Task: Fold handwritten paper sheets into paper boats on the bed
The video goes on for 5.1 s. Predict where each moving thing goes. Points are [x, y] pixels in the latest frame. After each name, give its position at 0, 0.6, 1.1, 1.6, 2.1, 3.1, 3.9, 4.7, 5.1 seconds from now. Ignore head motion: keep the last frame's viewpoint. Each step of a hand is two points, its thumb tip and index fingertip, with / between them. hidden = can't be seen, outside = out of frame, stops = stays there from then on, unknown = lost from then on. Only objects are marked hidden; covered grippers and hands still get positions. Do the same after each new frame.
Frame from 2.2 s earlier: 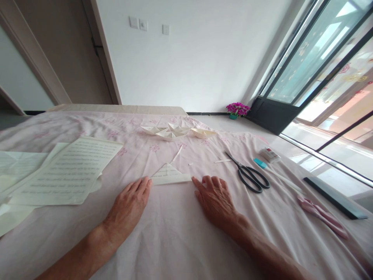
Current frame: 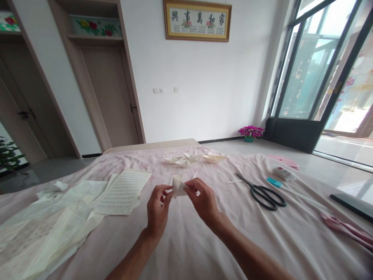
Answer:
folded handwritten paper triangle: [178, 187] [170, 187] [173, 187] [170, 185] [170, 184] [177, 188] [176, 188] [177, 190] [180, 195]
left hand: [171, 193]/[171, 190] [165, 189]/[163, 189] [169, 191]/[170, 190] [169, 193]/[171, 190] [170, 194]/[172, 193] [176, 208]/[182, 199] [176, 194]/[182, 191] [177, 197]/[182, 192] [176, 198]/[180, 191]
right hand: [188, 189]/[185, 189] [178, 186]/[176, 188] [178, 188]/[174, 188] [176, 187]/[176, 191] [176, 190]/[176, 191] [189, 200]/[186, 203] [188, 199]/[186, 202] [190, 199]/[189, 202] [192, 199]/[189, 202]

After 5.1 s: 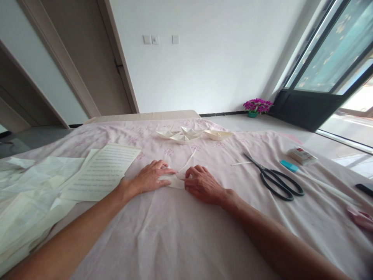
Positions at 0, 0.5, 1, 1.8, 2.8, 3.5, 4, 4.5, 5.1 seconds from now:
folded handwritten paper triangle: [174, 179] [174, 191] [173, 194] [178, 193] [178, 194] [179, 195] stops
left hand: [169, 183]/[175, 174] [176, 199]/[181, 187] [177, 198]/[183, 191] [182, 196]/[182, 192] [182, 195]/[179, 192] [181, 188]/[180, 192] [179, 188]/[179, 192] [180, 188]/[178, 189] [181, 187]/[180, 186]

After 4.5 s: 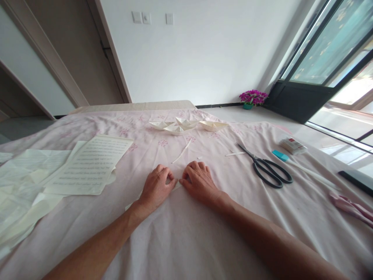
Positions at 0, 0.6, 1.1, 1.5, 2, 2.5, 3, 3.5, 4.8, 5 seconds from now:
folded handwritten paper triangle: [174, 187] [174, 188] [154, 210] [157, 220] [157, 213] [166, 163] [167, 164] [167, 166] [162, 155] [166, 155]
left hand: [173, 179]/[172, 180] [175, 178]/[174, 177] [178, 189]/[173, 183] [175, 192]/[169, 189] [171, 190]/[165, 188] [163, 161]/[160, 163] [168, 164]/[163, 166] [169, 164]/[166, 167] [154, 152]/[152, 150] [154, 156]/[155, 157]
right hand: [183, 181]/[186, 179] [183, 179]/[186, 178] [186, 181]/[186, 181] [181, 189]/[182, 183] [181, 181]/[181, 181] [180, 162]/[180, 165] [176, 162]/[173, 163] [175, 164]/[173, 165] [182, 158]/[178, 157] [184, 160]/[178, 158]

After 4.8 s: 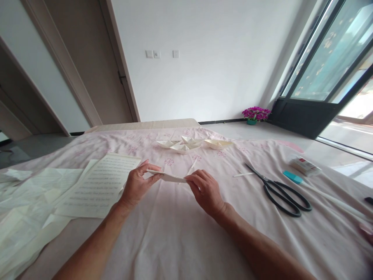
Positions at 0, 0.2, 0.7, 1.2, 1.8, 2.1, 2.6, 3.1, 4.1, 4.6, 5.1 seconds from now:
folded handwritten paper triangle: [170, 177] [173, 177] [173, 187] [172, 188] [171, 189] [170, 189] [171, 190] [171, 190] [169, 187] [172, 186] [175, 186]
left hand: [162, 174]/[159, 172] [161, 178]/[162, 179] [157, 187]/[163, 189] [161, 199]/[175, 191] [164, 214]/[175, 201] [171, 218]/[174, 205] [164, 211]/[170, 203] [163, 208]/[170, 197] [163, 207]/[163, 206] [161, 208]/[162, 209] [156, 208]/[159, 211]
right hand: [189, 180]/[185, 180] [191, 182]/[185, 180] [185, 198]/[184, 199] [173, 209]/[174, 210] [182, 207]/[175, 206] [185, 208]/[176, 208] [178, 207]/[177, 208] [177, 206]/[177, 205] [171, 205]/[175, 205] stops

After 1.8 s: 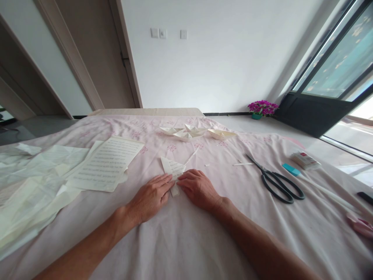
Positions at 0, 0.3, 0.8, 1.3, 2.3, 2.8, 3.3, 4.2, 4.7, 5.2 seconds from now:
left hand: [167, 192]/[177, 182] [173, 196]/[176, 185] [166, 189]/[173, 183] [166, 186]/[173, 178] [166, 186]/[166, 185] [164, 187]/[165, 188] [159, 187]/[162, 190] [159, 193]/[165, 189] [157, 193]/[165, 189] [153, 185]/[165, 183]
right hand: [183, 187]/[177, 186] [186, 188]/[178, 187] [180, 187]/[179, 188] [179, 186]/[179, 185] [173, 185]/[176, 185] [172, 183]/[176, 186] [170, 184]/[175, 187] [174, 184]/[168, 181] [179, 183]/[176, 178] [176, 184]/[175, 183]

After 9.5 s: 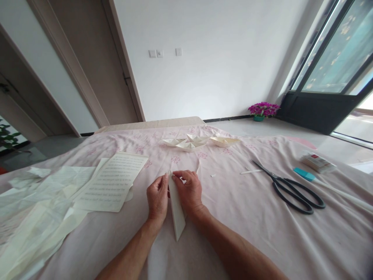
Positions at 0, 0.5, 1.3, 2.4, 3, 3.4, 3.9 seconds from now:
folded handwritten paper triangle: [177, 208] [180, 211] [180, 212] [181, 213] [182, 214] [184, 216] [185, 217]

